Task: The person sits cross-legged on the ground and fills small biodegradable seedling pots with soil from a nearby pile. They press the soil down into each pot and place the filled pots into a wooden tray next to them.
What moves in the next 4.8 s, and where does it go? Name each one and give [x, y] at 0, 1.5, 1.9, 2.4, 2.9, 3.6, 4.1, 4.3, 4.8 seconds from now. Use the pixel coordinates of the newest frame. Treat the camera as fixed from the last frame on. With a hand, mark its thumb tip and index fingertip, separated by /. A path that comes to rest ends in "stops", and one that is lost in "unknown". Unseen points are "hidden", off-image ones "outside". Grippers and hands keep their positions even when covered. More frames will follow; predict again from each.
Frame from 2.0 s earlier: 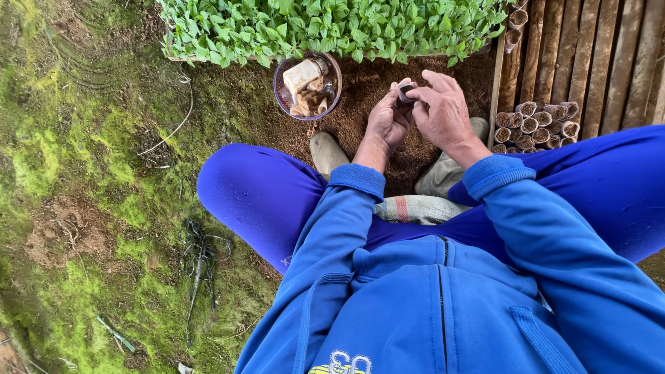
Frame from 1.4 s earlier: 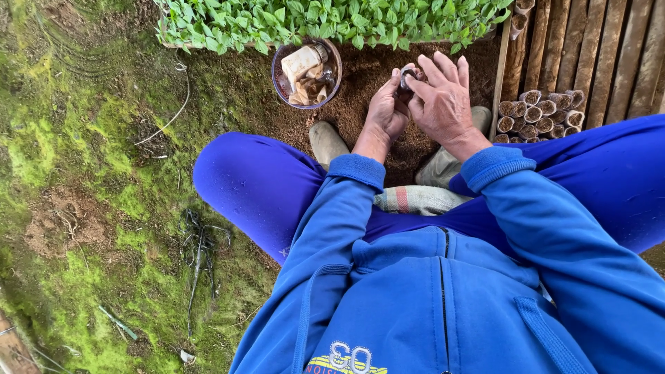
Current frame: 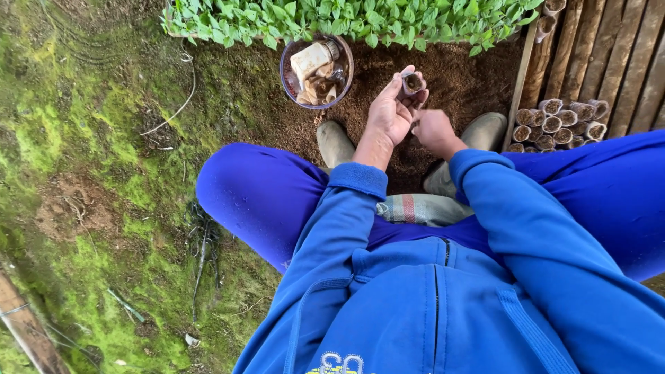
soil-filled seedling pot: [412, 85] [414, 93] [419, 94] [421, 94] [425, 97] [427, 98] [427, 97] [422, 93] [421, 94]
left hand: [395, 76]/[410, 67] [405, 80]/[419, 76] [408, 79]/[424, 78] [409, 80]/[425, 81] [414, 81]/[430, 84] [415, 83]/[431, 86] [413, 77]/[426, 77] [407, 80]/[423, 72] [401, 77]/[420, 77]
right hand: [418, 130]/[413, 126] [430, 103]/[416, 76] [421, 98]/[417, 85] [428, 94]/[420, 83] [423, 99]/[426, 90] [426, 92]/[426, 86] [431, 92]/[425, 82] [437, 91]/[436, 79] [433, 92]/[429, 87]

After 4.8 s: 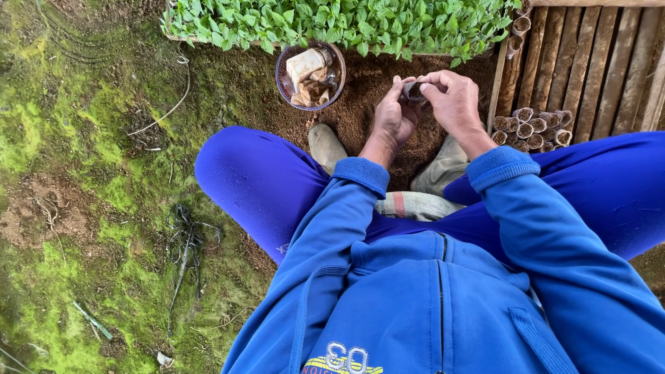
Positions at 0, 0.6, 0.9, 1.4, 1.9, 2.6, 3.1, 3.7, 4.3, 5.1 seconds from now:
soil-filled seedling pot: [414, 92] [414, 96] [414, 93] [399, 87] [399, 94] [406, 87] [412, 94] [415, 96] [415, 96] [415, 101]
left hand: [395, 79]/[412, 79] [397, 79]/[413, 79] [399, 80]/[417, 80] [380, 74]/[394, 73] [380, 76]/[397, 77] [389, 70]/[406, 69] [400, 72]/[418, 80] [399, 72]/[416, 78] [405, 71]/[423, 75] [407, 75]/[424, 77]
right hand: [426, 88]/[422, 84] [413, 89]/[416, 78] [413, 93]/[419, 84] [427, 104]/[425, 97] [398, 118]/[407, 117] [427, 99]/[423, 98] [429, 86]/[419, 81] [430, 88]/[425, 70] [416, 85]/[419, 79] [410, 94]/[417, 85]

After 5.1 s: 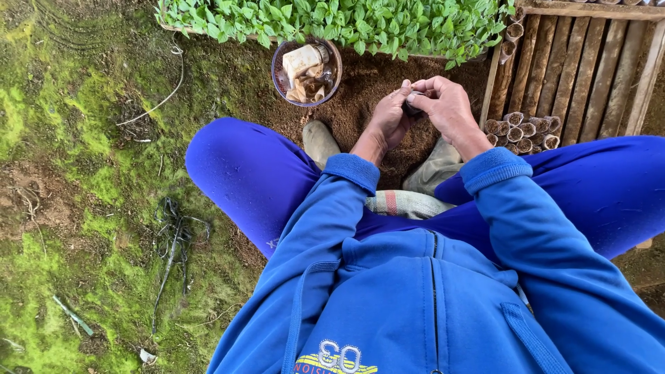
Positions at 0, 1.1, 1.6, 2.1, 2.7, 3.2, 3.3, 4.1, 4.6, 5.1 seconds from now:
left hand: [406, 79]/[422, 82] [402, 84]/[416, 85] [396, 85]/[406, 82] [394, 84]/[408, 91] [398, 86]/[415, 93] [398, 82]/[414, 88] [398, 82]/[413, 88] [398, 81]/[413, 85] [394, 75]/[405, 95] [389, 72]/[422, 98]
right hand: [409, 98]/[416, 89] [409, 109]/[414, 90] [406, 115]/[407, 91] [413, 103]/[415, 85] [401, 107]/[410, 95] [403, 105]/[409, 90] [403, 105]/[409, 91] [404, 104]/[407, 89] [408, 126]/[408, 95] [409, 126]/[408, 102]

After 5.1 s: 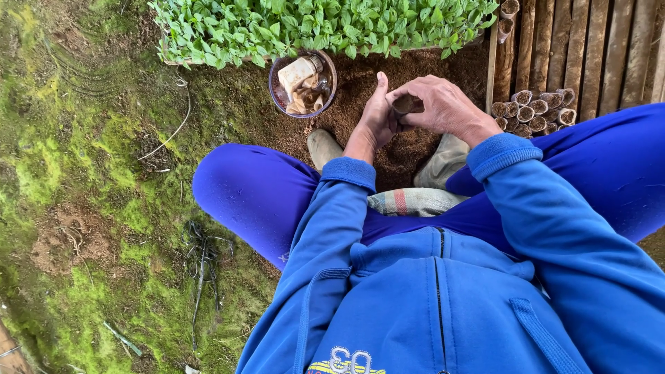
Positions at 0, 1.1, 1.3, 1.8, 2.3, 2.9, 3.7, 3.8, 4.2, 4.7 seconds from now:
soil-filled seedling pot: [405, 106] [427, 81] [466, 58] [497, 56] [487, 59] [488, 59] [490, 53] [491, 55] [487, 58] [498, 59]
left hand: [376, 70]/[414, 91] [382, 81]/[408, 93] [399, 92]/[408, 105] [391, 92]/[401, 107] [385, 99]/[395, 112] [387, 106]/[394, 115] [391, 112]/[390, 123] stops
right hand: [403, 122]/[398, 98] [414, 95]/[421, 87] [451, 69]/[459, 61] [480, 73]/[489, 69] [474, 76]/[487, 76] [484, 82]/[487, 76] [491, 66]/[486, 72] [488, 73]/[484, 73] [489, 76]/[486, 75] [491, 77]/[490, 73]

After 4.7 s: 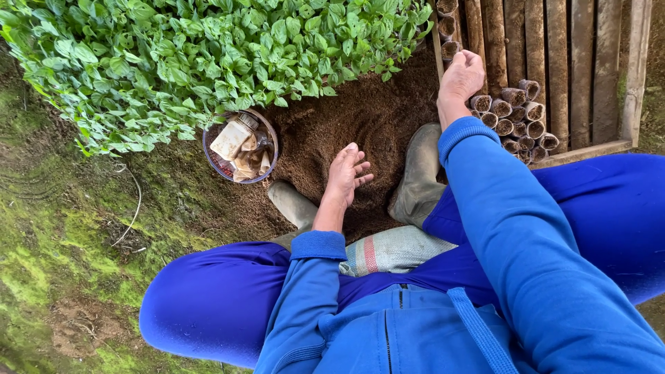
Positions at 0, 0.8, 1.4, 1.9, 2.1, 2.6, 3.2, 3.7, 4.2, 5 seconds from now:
clear plastic seedling sleeve: hidden hidden hidden hidden hidden hidden [284, 137] [318, 141] [343, 152] [335, 145]
left hand: [353, 147]/[356, 145] [313, 138]/[332, 134] [318, 158]/[338, 152] [314, 176]/[315, 172] [310, 178]/[312, 176] [304, 175]/[309, 172] [302, 173]/[308, 169] [309, 158]/[311, 145] [333, 153]/[338, 150] [326, 143]/[326, 145]
right hand: [461, 55]/[459, 50] [325, 180]/[326, 142] [350, 174]/[350, 165] [325, 135]/[320, 135] [297, 136]/[294, 134] [289, 134]/[285, 129] [295, 138]/[297, 137] [328, 137]/[335, 138] [350, 153]/[354, 152] [348, 153]/[346, 146]

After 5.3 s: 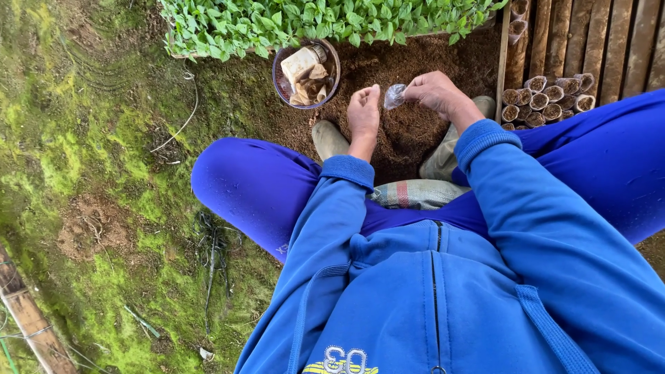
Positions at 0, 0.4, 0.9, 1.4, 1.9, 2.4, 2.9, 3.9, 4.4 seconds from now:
clear plastic seedling sleeve: [394, 97] [400, 102] [398, 107] [397, 108] [395, 113] [392, 110] [396, 102] stops
left hand: [381, 85]/[375, 91] [395, 102]/[392, 107] [377, 89]/[385, 93] [388, 96]/[396, 100] [383, 99]/[386, 107] [380, 93]/[385, 102] [385, 88]/[395, 92] [385, 86]/[397, 89] [388, 84]/[400, 88]
right hand: [406, 99]/[406, 96] [405, 102]/[410, 105] [409, 105]/[411, 109] [408, 101]/[418, 104] [390, 142]/[401, 125] [411, 119]/[409, 115] [419, 92]/[404, 84] [407, 108]/[401, 98] [401, 105]/[401, 99]

